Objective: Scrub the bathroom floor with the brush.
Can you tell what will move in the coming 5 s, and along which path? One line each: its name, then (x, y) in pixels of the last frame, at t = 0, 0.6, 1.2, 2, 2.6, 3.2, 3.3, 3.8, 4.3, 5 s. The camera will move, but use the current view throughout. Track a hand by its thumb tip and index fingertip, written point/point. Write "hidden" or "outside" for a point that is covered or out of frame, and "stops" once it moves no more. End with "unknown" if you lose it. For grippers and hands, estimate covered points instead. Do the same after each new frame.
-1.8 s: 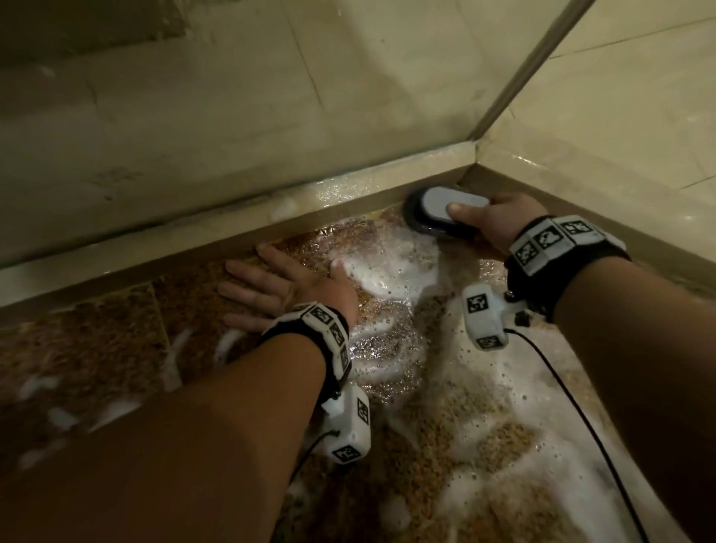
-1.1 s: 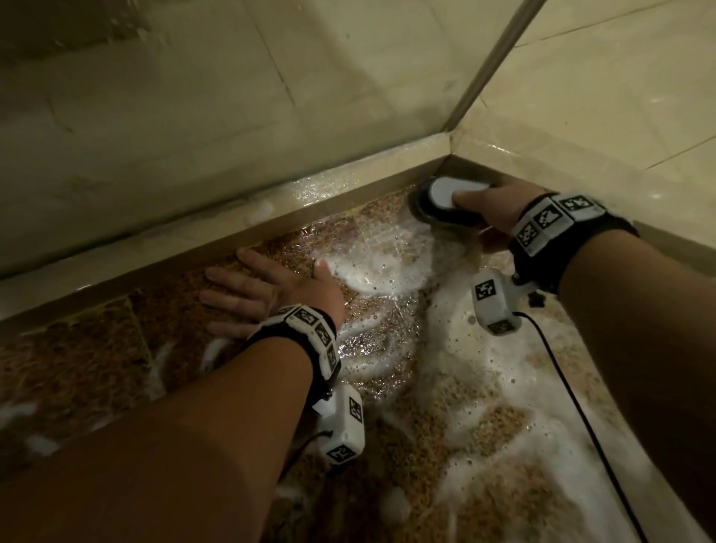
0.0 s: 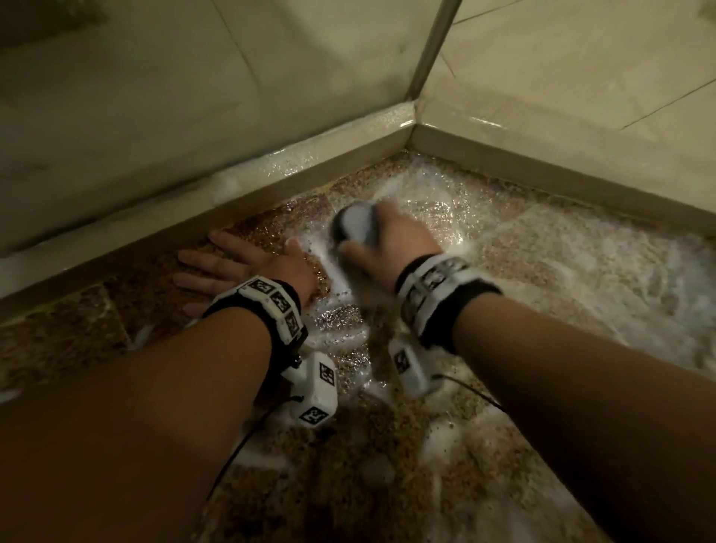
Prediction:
grey and black scrub brush: (359, 230) (320, 239) (360, 281) (464, 254) (512, 368) (505, 371) (479, 338) (490, 352) (444, 360) (436, 383)
left hand: (290, 233)/(208, 236) (287, 263)/(222, 236) (267, 282)/(229, 238) (306, 264)/(261, 252) (382, 254)/(323, 275) (400, 243)/(316, 255) (391, 248)/(298, 249) unknown
right hand: (346, 242)/(368, 220) (318, 253)/(323, 215) (362, 300)/(360, 257) (459, 274)/(483, 259) (494, 377)/(521, 368) (489, 366)/(520, 373) (459, 336)/(490, 338) (476, 353)/(505, 352) (427, 363)/(461, 358) (415, 383)/(441, 379)

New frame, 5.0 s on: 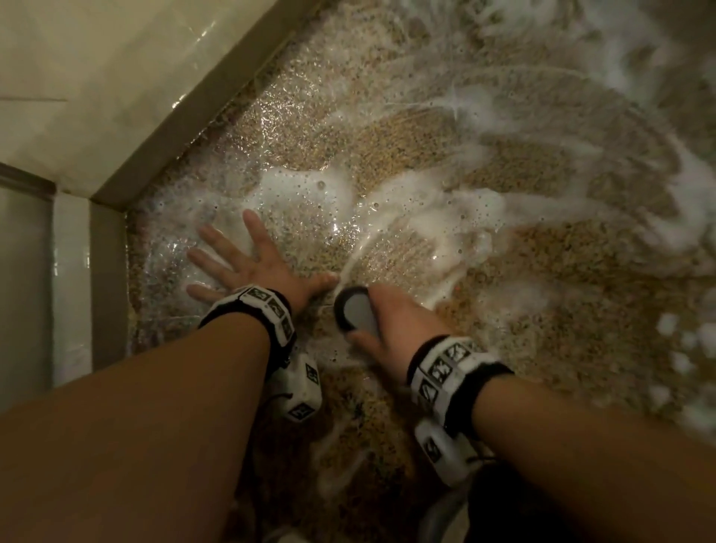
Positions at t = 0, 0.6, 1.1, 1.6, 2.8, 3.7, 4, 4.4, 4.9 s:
grey and black scrub brush: (360, 313) (447, 224) (449, 200) (377, 263) (465, 254) (537, 264) (383, 276) (525, 253) (573, 259)
right hand: (350, 335)/(361, 305) (430, 227)/(466, 219) (430, 183)/(468, 186) (371, 273)/(388, 247) (451, 256)/(476, 255) (522, 256)/(551, 265) (374, 289)/(396, 273) (510, 251)/(539, 254) (553, 245)/(573, 262)

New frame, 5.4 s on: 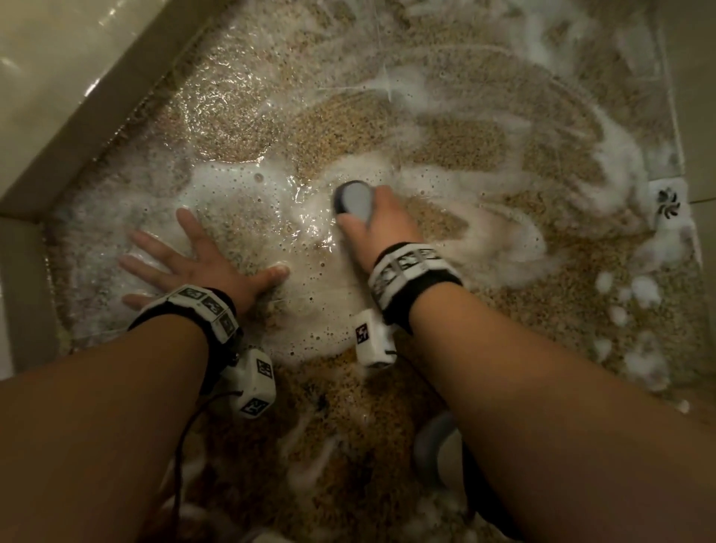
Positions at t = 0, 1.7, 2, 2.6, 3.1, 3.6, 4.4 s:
grey and black scrub brush: (357, 206) (432, 300) (392, 312) (362, 284) (419, 267) (462, 220) (470, 199)
right hand: (349, 214)/(370, 201) (427, 282)/(415, 291) (390, 285)/(386, 311) (353, 258)/(375, 282) (401, 257)/(401, 280) (453, 204)/(467, 226) (457, 185)/(482, 192)

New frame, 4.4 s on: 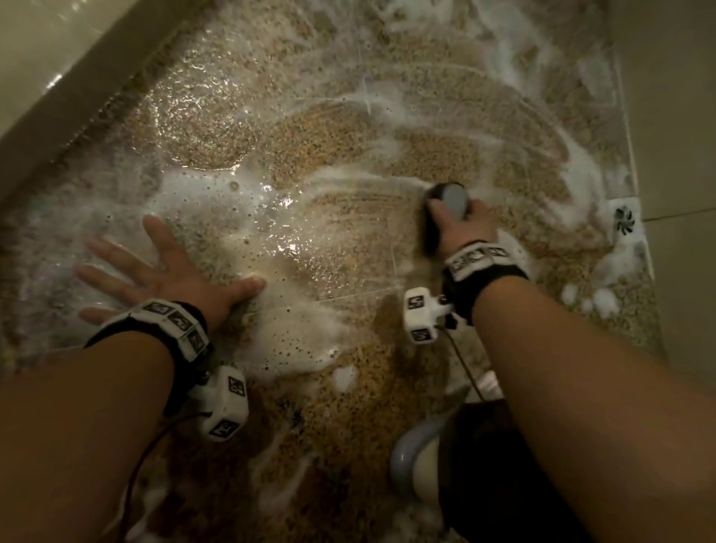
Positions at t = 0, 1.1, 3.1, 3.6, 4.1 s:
grey and black scrub brush: (446, 213) (430, 206) (372, 129) (377, 138) (533, 221)
left hand: (272, 279)/(151, 217) (274, 284)/(158, 219) (294, 125)/(213, 63) (343, 104)/(299, 52) (479, 163)/(472, 110)
right hand: (434, 199)/(458, 205) (414, 209)/(442, 207) (367, 136)/(393, 135) (366, 132)/(385, 129) (547, 192)/(540, 214)

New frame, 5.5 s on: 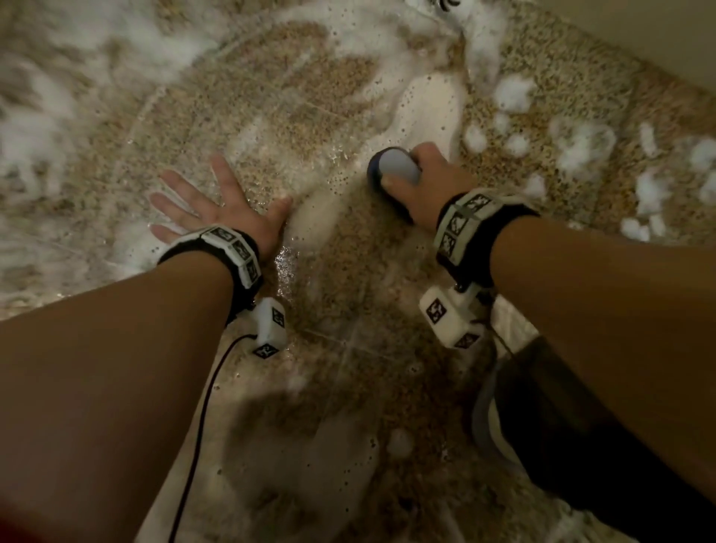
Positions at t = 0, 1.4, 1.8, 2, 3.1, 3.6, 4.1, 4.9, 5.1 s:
grey and black scrub brush: (397, 179) (342, 172) (296, 278) (359, 159) (447, 210) (422, 258) (405, 270) (410, 337) (441, 252)
left hand: (292, 195)/(217, 158) (269, 191)/(216, 158) stops
right hand: (381, 181)/(407, 166) (330, 172)/(341, 142) (294, 292)/(287, 249) (349, 154)/(366, 134) (439, 203)/(459, 188) (415, 254)/(432, 233) (395, 265)/(419, 257) (424, 316)/(391, 344) (438, 233)/(422, 257)

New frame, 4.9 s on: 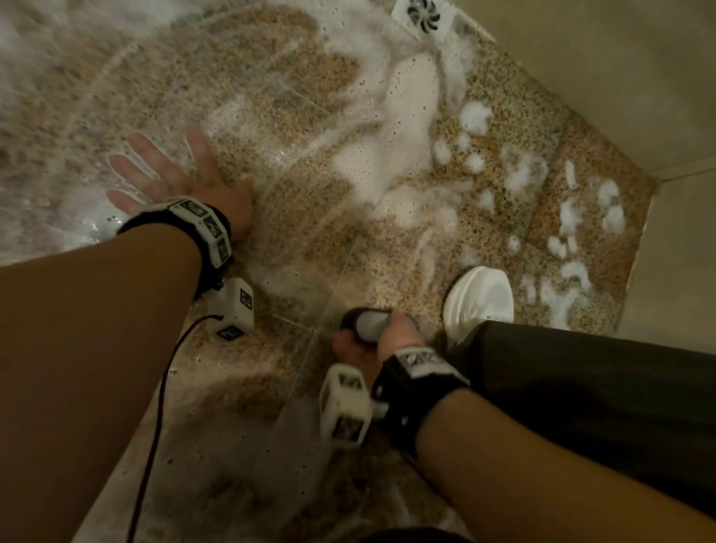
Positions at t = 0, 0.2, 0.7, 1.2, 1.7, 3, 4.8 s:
grey and black scrub brush: (375, 326) (407, 249) (384, 263) (350, 198) (341, 205) (330, 185) (288, 53)
left hand: (249, 171)/(186, 125) (251, 171)/(187, 124) (252, 170)/(187, 126) (249, 171)/(188, 128) (253, 170)/(189, 127) (252, 173)/(191, 128) (261, 51)/(198, 17)
right hand: (389, 307)/(356, 332) (407, 231)/(388, 254) (387, 241)/(364, 271) (342, 174)/(360, 206) (333, 204)/(347, 176) (324, 194)/(330, 167) (290, 59)/(303, 40)

